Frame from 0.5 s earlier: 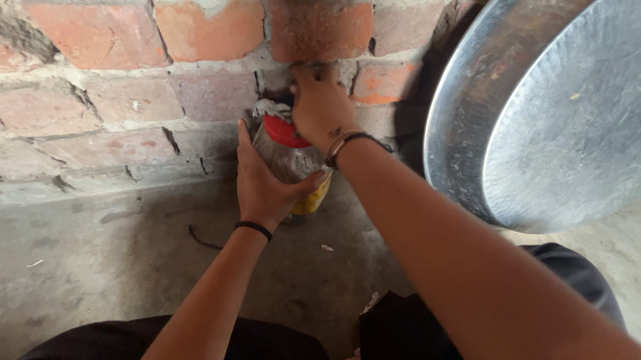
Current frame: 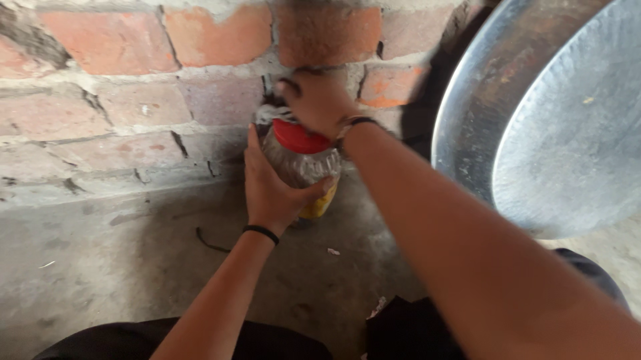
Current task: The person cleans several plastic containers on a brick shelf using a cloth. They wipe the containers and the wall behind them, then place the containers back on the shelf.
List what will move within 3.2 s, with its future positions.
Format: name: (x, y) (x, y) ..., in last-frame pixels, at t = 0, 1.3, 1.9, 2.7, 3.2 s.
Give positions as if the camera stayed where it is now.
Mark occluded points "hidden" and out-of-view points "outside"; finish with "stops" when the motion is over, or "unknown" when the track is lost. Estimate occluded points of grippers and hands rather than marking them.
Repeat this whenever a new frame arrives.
black and white cloth: (273, 108) hidden outside outside outside

